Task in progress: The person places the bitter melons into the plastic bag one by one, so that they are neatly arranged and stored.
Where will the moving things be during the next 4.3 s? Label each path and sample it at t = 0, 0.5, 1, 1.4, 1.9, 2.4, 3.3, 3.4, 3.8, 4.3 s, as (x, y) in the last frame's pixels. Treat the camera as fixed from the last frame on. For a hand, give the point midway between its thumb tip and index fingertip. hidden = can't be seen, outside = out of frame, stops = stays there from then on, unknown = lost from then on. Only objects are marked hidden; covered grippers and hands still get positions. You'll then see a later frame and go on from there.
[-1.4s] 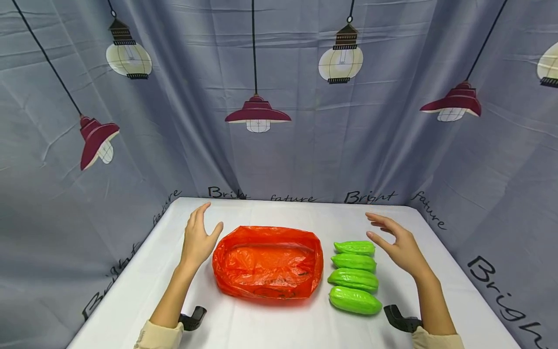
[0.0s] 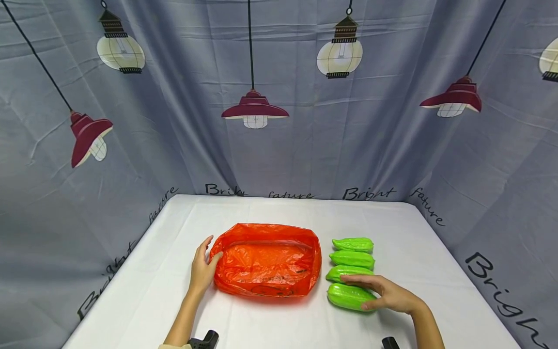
green bitter melon: (352, 298) (352, 299) (351, 299) (351, 301) (351, 302) (351, 301) (344, 286) (342, 283) (333, 269) (325, 254)
right hand: (358, 293) (359, 301) (359, 305) (357, 306) (358, 308) (358, 307) (351, 287) (349, 284) (340, 270) (330, 253)

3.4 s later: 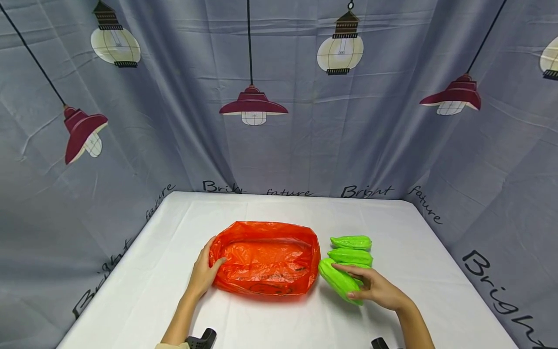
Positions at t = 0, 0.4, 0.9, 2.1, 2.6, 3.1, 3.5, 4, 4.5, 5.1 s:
green bitter melon: (341, 281) (332, 267) (324, 253) (283, 241) (260, 243) (248, 250) (244, 254) (237, 257) (233, 259) (232, 259)
right hand: (348, 282) (339, 269) (330, 251) (286, 236) (262, 237) (249, 243) (245, 246) (237, 248) (233, 251) (233, 252)

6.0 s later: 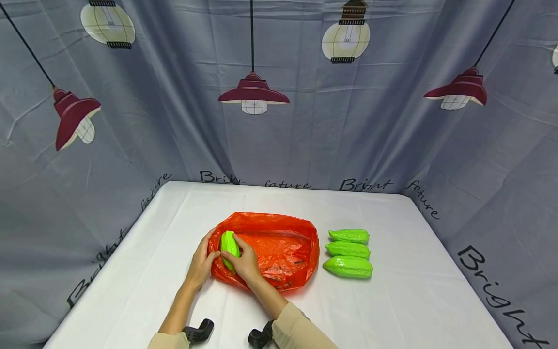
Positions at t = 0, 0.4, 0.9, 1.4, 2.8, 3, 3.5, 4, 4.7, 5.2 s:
right hand: (232, 243) (234, 242) (246, 237) (275, 222) (354, 254) (355, 255) (356, 260) (357, 266) (355, 272) (352, 274)

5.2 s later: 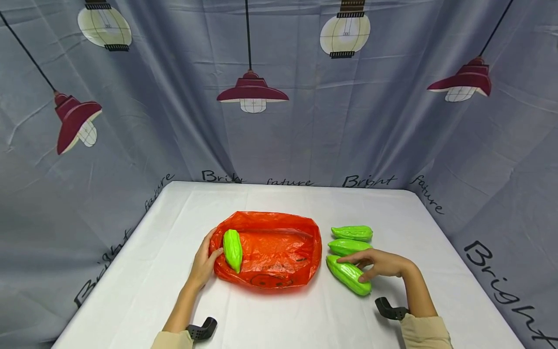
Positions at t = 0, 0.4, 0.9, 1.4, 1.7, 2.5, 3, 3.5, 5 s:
green bitter melon: (349, 275) (348, 275) (348, 277) (347, 277) (347, 274) (341, 252) (326, 234) (294, 231) (249, 253)
right hand: (354, 272) (353, 273) (353, 273) (352, 274) (351, 271) (349, 251) (336, 233) (304, 227) (252, 246)

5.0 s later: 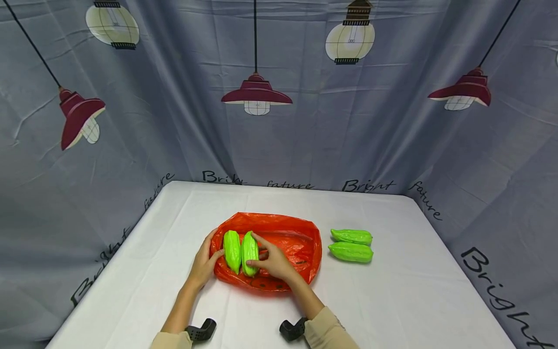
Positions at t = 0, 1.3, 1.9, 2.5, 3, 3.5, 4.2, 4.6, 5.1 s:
right hand: (253, 248) (254, 245) (261, 245) (290, 240) (338, 218) (360, 226) (359, 240) (360, 243) (359, 245)

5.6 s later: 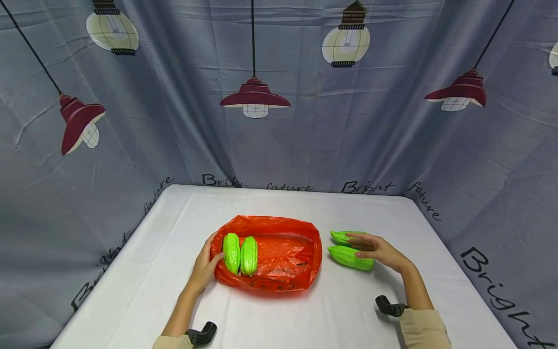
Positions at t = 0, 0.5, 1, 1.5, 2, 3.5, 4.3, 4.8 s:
green bitter melon: (351, 258) (351, 258) (352, 259) (352, 260) (349, 263) (306, 238) (278, 240) (269, 252)
right hand: (358, 245) (357, 249) (358, 255) (358, 257) (355, 261) (315, 238) (285, 238) (274, 248)

